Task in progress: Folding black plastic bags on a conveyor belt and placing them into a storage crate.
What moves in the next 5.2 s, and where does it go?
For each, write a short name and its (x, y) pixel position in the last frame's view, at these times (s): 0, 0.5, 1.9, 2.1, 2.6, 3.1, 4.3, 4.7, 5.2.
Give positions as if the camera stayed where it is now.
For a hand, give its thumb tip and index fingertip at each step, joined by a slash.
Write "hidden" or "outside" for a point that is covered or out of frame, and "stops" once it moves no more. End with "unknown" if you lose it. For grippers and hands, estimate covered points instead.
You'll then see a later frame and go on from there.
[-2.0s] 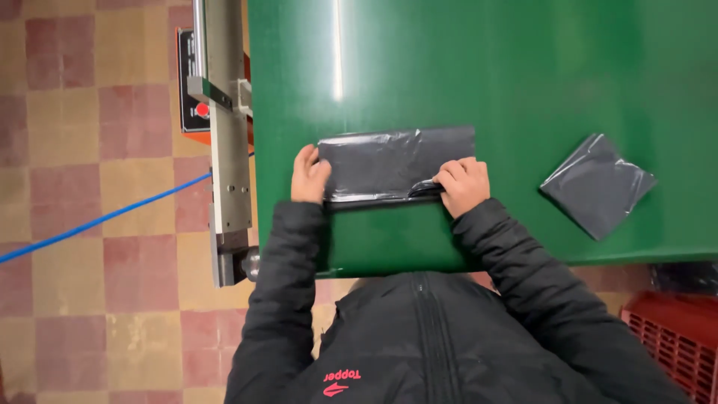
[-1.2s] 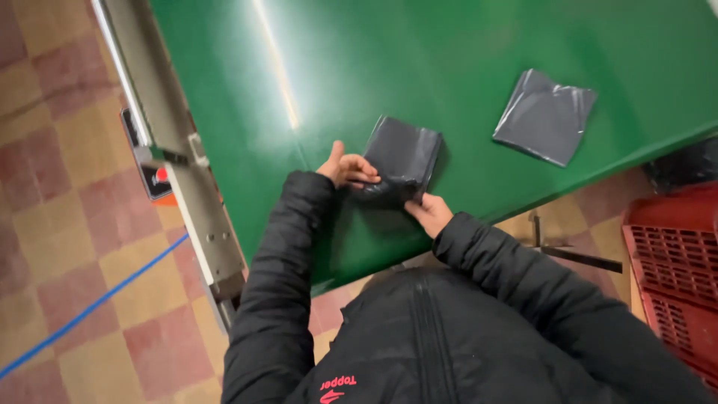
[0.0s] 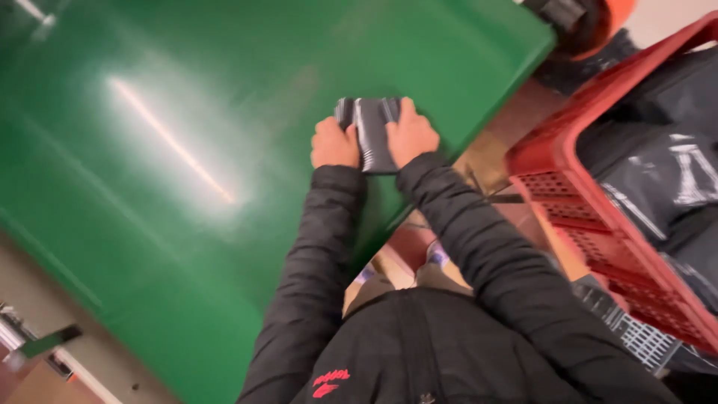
black plastic bag: (371, 135) (499, 150) (653, 120) (666, 124) (666, 124) (666, 124) hidden hidden hidden
black plastic bag: hidden hidden (220, 26) (220, 26) (220, 26) (304, 176) (326, 168) (322, 179) (340, 212)
left hand: (354, 126)/(337, 125) (497, 138)/(503, 117) (642, 128)/(666, 97) (635, 167)/(645, 128) (380, 309)/(360, 284) (374, 233)/(369, 221) (278, 177)/(264, 176) (286, 192)/(311, 173) (324, 237)/(291, 226)
right hand: (387, 126)/(402, 105) (509, 149)/(537, 87) outside (656, 266)/(617, 222) (436, 219)/(425, 218) (436, 212)/(423, 199) (344, 107)/(340, 83) (330, 112)/(327, 109) (412, 192)/(399, 187)

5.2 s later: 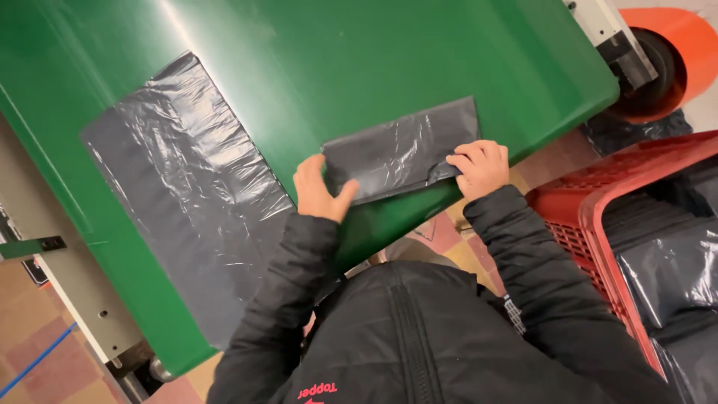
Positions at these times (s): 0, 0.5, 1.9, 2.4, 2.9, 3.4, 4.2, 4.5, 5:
black plastic bag: (401, 151) (432, 131) (397, 143) stops
black plastic bag: (188, 196) (188, 196) (188, 196) (195, 193) (220, 206) (215, 197) (207, 202) (206, 197) (262, 183)
left hand: (352, 182)/(322, 156) (418, 167)/(411, 169) (255, 294)/(247, 278) (229, 303)/(226, 286) (137, 206)/(148, 199) (130, 180)/(117, 180) (133, 229)/(139, 217) (191, 254)/(181, 247) (223, 194)/(218, 185)
right hand: (462, 171)/(451, 159) (407, 196)/(396, 182) (363, 215)/(350, 163) (300, 262)/(274, 259) (231, 154)/(232, 145) (214, 133)/(210, 116) (239, 205)/(231, 204) (243, 209)/(227, 203) (269, 200)/(264, 187)

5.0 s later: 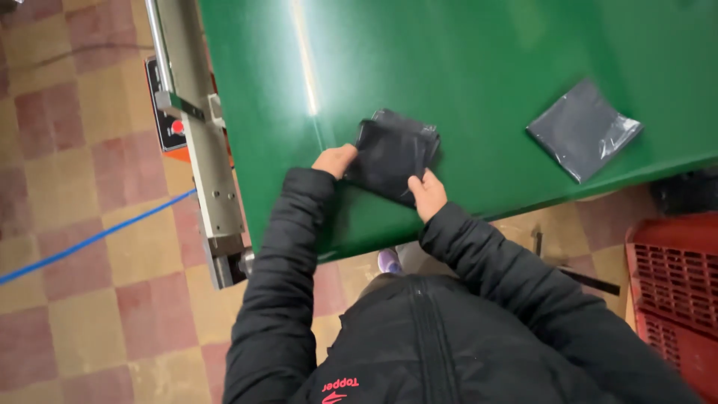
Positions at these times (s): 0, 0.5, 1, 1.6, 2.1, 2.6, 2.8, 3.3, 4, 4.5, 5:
black plastic bag: (393, 157) (440, 168) (699, 119) (665, 131) outside outside outside outside outside outside hidden
black plastic bag: hidden hidden hidden hidden hidden hidden hidden outside outside outside (631, 104)
left hand: (348, 160)/(344, 150) (411, 146)/(401, 142) (628, 90)/(607, 91) (623, 104)/(621, 88) outside (698, 208)/(686, 201) (573, 202)/(553, 208) (523, 218)/(513, 224) (594, 224)/(611, 192) (678, 203)/(693, 193) (583, 60)/(584, 38)
right hand: (410, 177)/(406, 163) (440, 179)/(450, 170) (677, 126)/outside (668, 137)/outside outside outside outside (632, 178)/(652, 163) (679, 177)/(668, 172) (708, 228)/(698, 197) outside

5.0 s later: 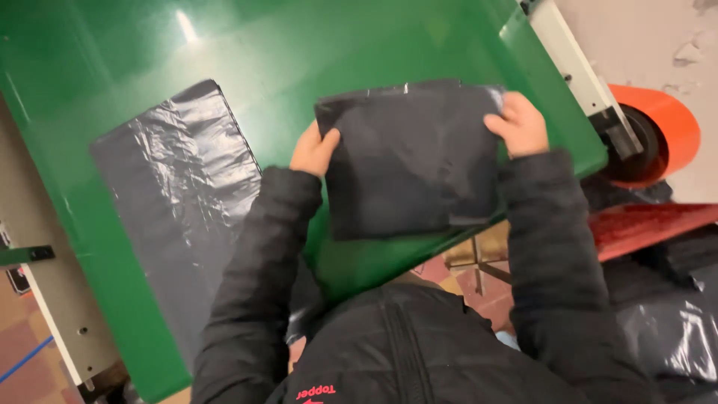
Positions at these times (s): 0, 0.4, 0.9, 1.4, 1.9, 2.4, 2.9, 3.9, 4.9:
black plastic bag: (411, 159) (399, 167) (384, 151) (417, 179) (436, 180) (426, 186) (422, 180) (390, 196) (390, 196)
black plastic bag: (185, 208) (185, 208) (185, 208) (185, 208) (185, 208) (185, 208) (185, 208) (161, 256) (195, 197)
left hand: (336, 131)/(336, 111) (331, 129)/(317, 134) (419, 166)/(414, 143) (356, 179)/(343, 164) (398, 228)/(390, 222) (396, 167)/(383, 173) (370, 193)/(362, 190) (182, 346)/(183, 329) (178, 180)/(159, 169)
right hand: (488, 118)/(490, 97) (430, 107)/(436, 76) (429, 99)/(425, 95) (466, 200)/(459, 191) (401, 232)/(393, 216) (439, 212)/(433, 200) (381, 205)/(378, 172) (305, 295)/(288, 281) (233, 149)/(233, 137)

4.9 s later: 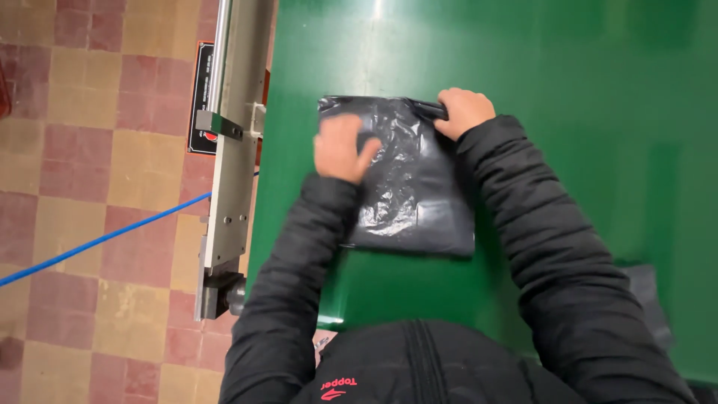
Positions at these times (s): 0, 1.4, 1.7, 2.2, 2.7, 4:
black plastic bag: (398, 177) (441, 206) (454, 208) outside outside outside
left hand: (377, 142)/(360, 120) (403, 188)/(402, 188) (427, 191)/(413, 182) outside/(716, 204) (709, 218)/(684, 195) outside
right hand: (438, 122)/(445, 108) (455, 220)/(449, 209) (463, 217)/(461, 215) outside (716, 267)/outside outside

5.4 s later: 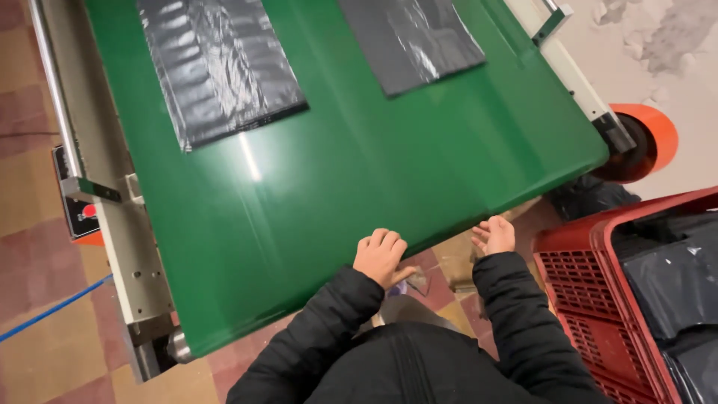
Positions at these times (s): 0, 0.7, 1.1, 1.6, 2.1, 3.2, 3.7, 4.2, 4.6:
black plastic bag: (413, 39) (485, 124) (461, 131) (418, 127) (406, 110) (456, 138) (462, 154) (464, 165) (444, 185)
black plastic bag: (219, 62) (219, 62) (219, 62) (219, 62) (219, 62) (219, 62) (219, 62) (219, 62) (212, 219)
left hand: (413, 269)/(401, 247) (475, 228)/(489, 218) (415, 152)/(410, 160) (355, 101)/(349, 103) (451, 155)/(448, 119) (403, 198)/(402, 191) (436, 151)/(422, 153) (423, 155)/(416, 153) (298, 340)/(280, 301)
right hand: (495, 218)/(494, 215) (519, 258)/(520, 238) (525, 163)/(531, 146) (452, 83)/(463, 64) (439, 85)/(437, 71) (452, 186)/(442, 162) (474, 172)/(464, 165) (424, 168)/(425, 149) (385, 223)/(388, 188)

